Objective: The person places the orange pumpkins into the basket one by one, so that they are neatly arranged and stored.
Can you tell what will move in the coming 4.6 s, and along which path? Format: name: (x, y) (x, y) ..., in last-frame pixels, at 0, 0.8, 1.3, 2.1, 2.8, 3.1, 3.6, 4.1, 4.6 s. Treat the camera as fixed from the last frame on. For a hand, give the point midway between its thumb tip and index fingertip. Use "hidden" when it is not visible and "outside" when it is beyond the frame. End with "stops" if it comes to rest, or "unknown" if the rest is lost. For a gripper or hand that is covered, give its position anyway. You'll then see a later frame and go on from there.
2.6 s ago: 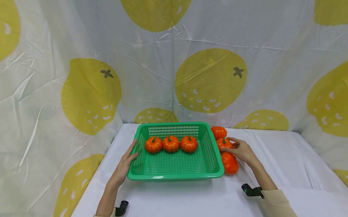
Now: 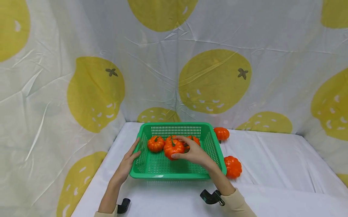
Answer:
orange pumpkin: (174, 149) (157, 165) (157, 164) (153, 165) stops
right hand: (176, 147) (159, 165) (160, 163) (158, 163) (161, 157) (181, 143) (240, 144) (237, 168) (238, 167)

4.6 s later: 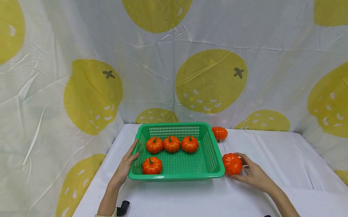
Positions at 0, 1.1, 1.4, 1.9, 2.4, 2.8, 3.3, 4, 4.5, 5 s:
orange pumpkin: (232, 164) (240, 165) (237, 166) (241, 166) (239, 166) (239, 167) (240, 168) (241, 154) (216, 145) (184, 149)
right hand: (236, 166) (244, 166) (242, 165) (243, 165) (241, 165) (240, 168) (242, 168) (243, 153) (218, 144) (186, 148)

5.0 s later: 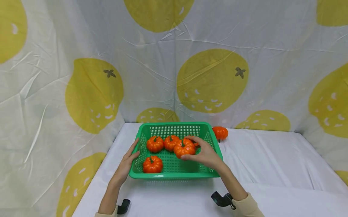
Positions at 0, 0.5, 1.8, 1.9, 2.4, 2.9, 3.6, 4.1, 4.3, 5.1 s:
orange pumpkin: (185, 149) (180, 158) (178, 162) (178, 162) (175, 162) stops
orange pumpkin: (220, 133) (220, 133) (220, 133) (220, 133) (220, 133) (220, 133) (220, 133) (220, 133) (220, 133) (230, 139)
right hand: (187, 148) (182, 157) (183, 161) (183, 161) (181, 161) (191, 146) (232, 129) (227, 132) (227, 133) (238, 138)

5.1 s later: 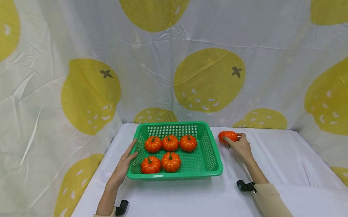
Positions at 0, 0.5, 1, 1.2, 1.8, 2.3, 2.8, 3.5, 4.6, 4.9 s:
orange pumpkin: (228, 137) (233, 146) (229, 145) (231, 146) (229, 148) (235, 152) (233, 144) (199, 148) (191, 159) (190, 159)
right hand: (236, 136) (239, 144) (233, 142) (234, 144) (231, 147) (238, 151) (237, 142) (201, 146) (193, 158) (193, 159)

